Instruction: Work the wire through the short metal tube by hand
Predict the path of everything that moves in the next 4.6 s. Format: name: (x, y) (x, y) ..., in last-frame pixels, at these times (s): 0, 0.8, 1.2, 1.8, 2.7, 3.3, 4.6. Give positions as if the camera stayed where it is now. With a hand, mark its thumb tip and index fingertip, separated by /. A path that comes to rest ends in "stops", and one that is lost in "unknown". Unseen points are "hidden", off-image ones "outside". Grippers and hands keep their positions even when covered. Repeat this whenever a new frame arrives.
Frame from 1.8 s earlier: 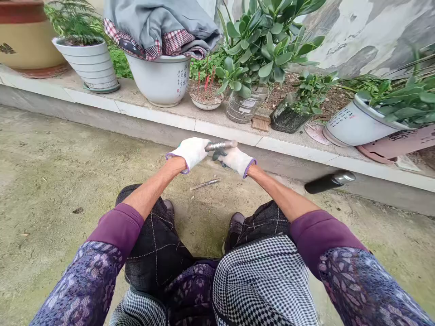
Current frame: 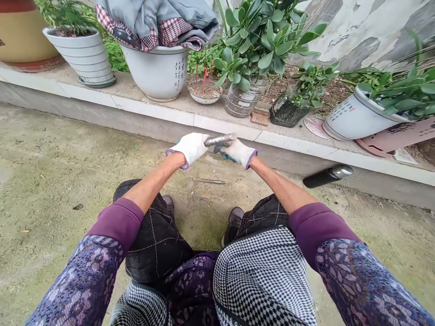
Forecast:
wooden stick with tube-like metal wire coil: (213, 141) (214, 148) (201, 124) (217, 148) (213, 141) (211, 158) (214, 139)
thin stick wound with silver wire: hidden (195, 192) (207, 176) (208, 194) (218, 176) (207, 181) hidden
left hand: (208, 147)/(207, 146) (210, 152)/(210, 152) (206, 136)/(204, 138) (209, 151)/(209, 152) (206, 144)/(205, 143) (204, 156)/(204, 157) (219, 150)/(214, 148)

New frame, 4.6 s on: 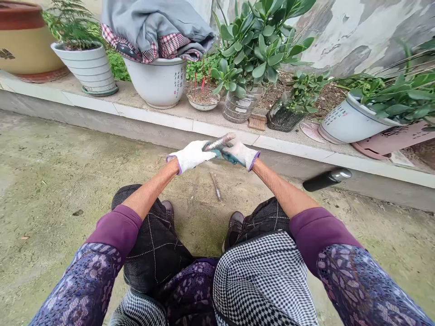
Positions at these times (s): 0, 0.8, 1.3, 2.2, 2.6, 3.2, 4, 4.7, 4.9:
wooden stick with tube-like metal wire coil: (212, 145) (207, 150) (207, 148) (208, 143) (213, 159) (211, 149) (206, 153) (206, 151) (205, 154)
thin stick wound with silver wire: hidden (213, 183) (220, 183) (223, 184) (210, 187) (222, 191) (217, 190) (216, 183) (217, 180)
left hand: (216, 155)/(212, 153) (205, 158)/(203, 151) (203, 153)/(203, 151) (213, 151)/(211, 149) (210, 166)/(210, 159) (216, 158)/(213, 156) (206, 158)/(205, 153) (207, 157)/(205, 152) (201, 156)/(202, 153)

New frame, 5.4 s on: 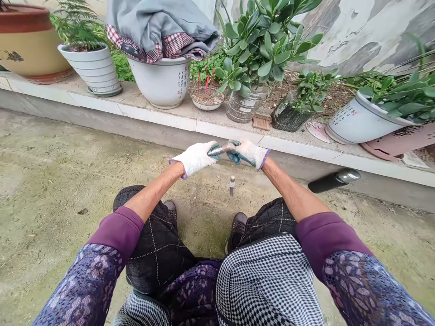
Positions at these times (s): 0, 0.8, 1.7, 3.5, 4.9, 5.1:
wooden stick with tube-like metal wire coil: (215, 151) (210, 151) (226, 164) hidden (222, 153) (215, 140)
thin stick wound with silver wire: (232, 186) (218, 185) (223, 184) (220, 202) (217, 205) (217, 205)
left hand: (218, 160)/(218, 153) (216, 159)/(215, 155) (233, 174)/(231, 180) unknown
right hand: (224, 150)/(226, 155) (224, 164)/(221, 168) (237, 147)/(230, 145) (226, 165)/(223, 169) (225, 156)/(227, 160) (224, 157)/(222, 159)

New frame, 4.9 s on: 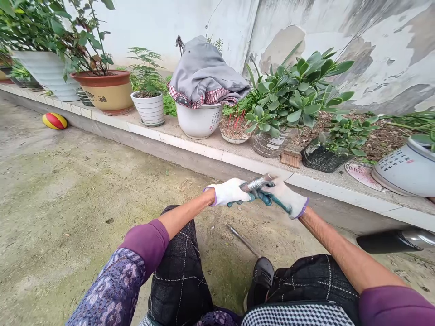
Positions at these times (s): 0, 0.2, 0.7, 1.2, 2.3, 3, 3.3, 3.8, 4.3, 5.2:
wooden stick with tube-like metal wire coil: (251, 186) (245, 172) (235, 196) (241, 175) (239, 191) (231, 181) (243, 194) (231, 197) (232, 174) (240, 177)
thin stick wound with silver wire: (243, 240) (243, 240) (241, 246) (243, 239) (245, 236) (232, 234) (230, 236) (242, 211) (237, 218) (240, 231)
left hand: (252, 201)/(250, 199) (248, 187)/(247, 187) (227, 193)/(227, 195) (239, 182)/(237, 183) (230, 187)/(230, 188) (224, 182)/(224, 183) (235, 192)/(235, 194) (222, 192)/(222, 193) (227, 179)/(226, 178) (233, 179)/(231, 180)
right hand: (254, 189)/(256, 192) (253, 190)/(251, 191) (250, 203)/(247, 206) (250, 195)/(245, 198) (250, 189)/(248, 189) (239, 197)/(236, 200) (252, 189)/(247, 190) (243, 195)/(239, 197) (242, 193)/(239, 195) (244, 191)/(243, 194)

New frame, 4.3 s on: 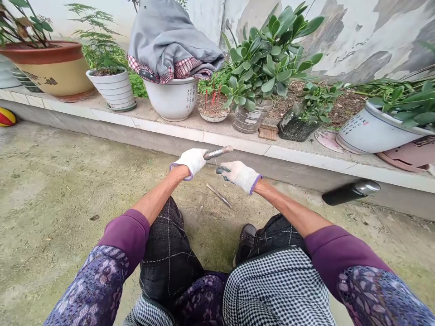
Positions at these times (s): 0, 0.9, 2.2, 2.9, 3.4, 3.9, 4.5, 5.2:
wooden stick with tube-like metal wire coil: (211, 155) (219, 157) (222, 158) (219, 158) (210, 164) (207, 155) (211, 155) (218, 160)
thin stick wound with silver wire: (219, 196) (222, 207) (222, 202) (225, 213) (222, 202) (222, 203) (218, 208) (220, 211)
left hand: (206, 160)/(206, 160) (212, 160)/(211, 161) (218, 163)/(218, 163) (214, 166)/(215, 166) (201, 164)/(201, 165) (201, 158)/(200, 158) (204, 157)/(204, 157) (209, 160)/(211, 160)
right hand: (222, 172)/(219, 175) (223, 170)/(223, 173) (230, 164)/(228, 167) (232, 158)/(228, 160) (223, 164)/(220, 165) (218, 171)/(218, 174) (222, 167)/(222, 170) (232, 157)/(229, 159)

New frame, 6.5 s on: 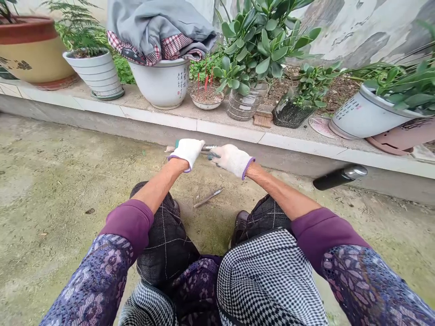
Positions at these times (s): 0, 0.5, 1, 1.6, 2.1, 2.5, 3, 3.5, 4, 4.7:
wooden stick with tube-like metal wire coil: (205, 149) (214, 147) (209, 153) (216, 151) (210, 155) (214, 145) (211, 157) (209, 142) (213, 156) (208, 156)
thin stick wound with silver wire: (208, 197) (208, 194) (210, 191) (209, 190) (209, 191) (209, 186) (210, 187) (213, 183) (207, 190) (221, 184)
left hand: (199, 148)/(200, 148) (206, 149)/(208, 148) (202, 151)/(204, 152) (207, 150)/(209, 149) (202, 154)/(204, 155) (208, 148)/(209, 147) (204, 154)/(205, 155) (203, 144)/(204, 144) (206, 154)/(208, 154) (199, 154)/(202, 155)
right hand: (212, 158)/(213, 158) (225, 147)/(222, 150) (216, 151)/(215, 153) (219, 150)/(220, 152) (217, 153)/(217, 156) (222, 150)/(220, 154) (219, 150)/(218, 153) (216, 156)/(214, 160) (224, 144)/(220, 147) (215, 150)/(214, 153)

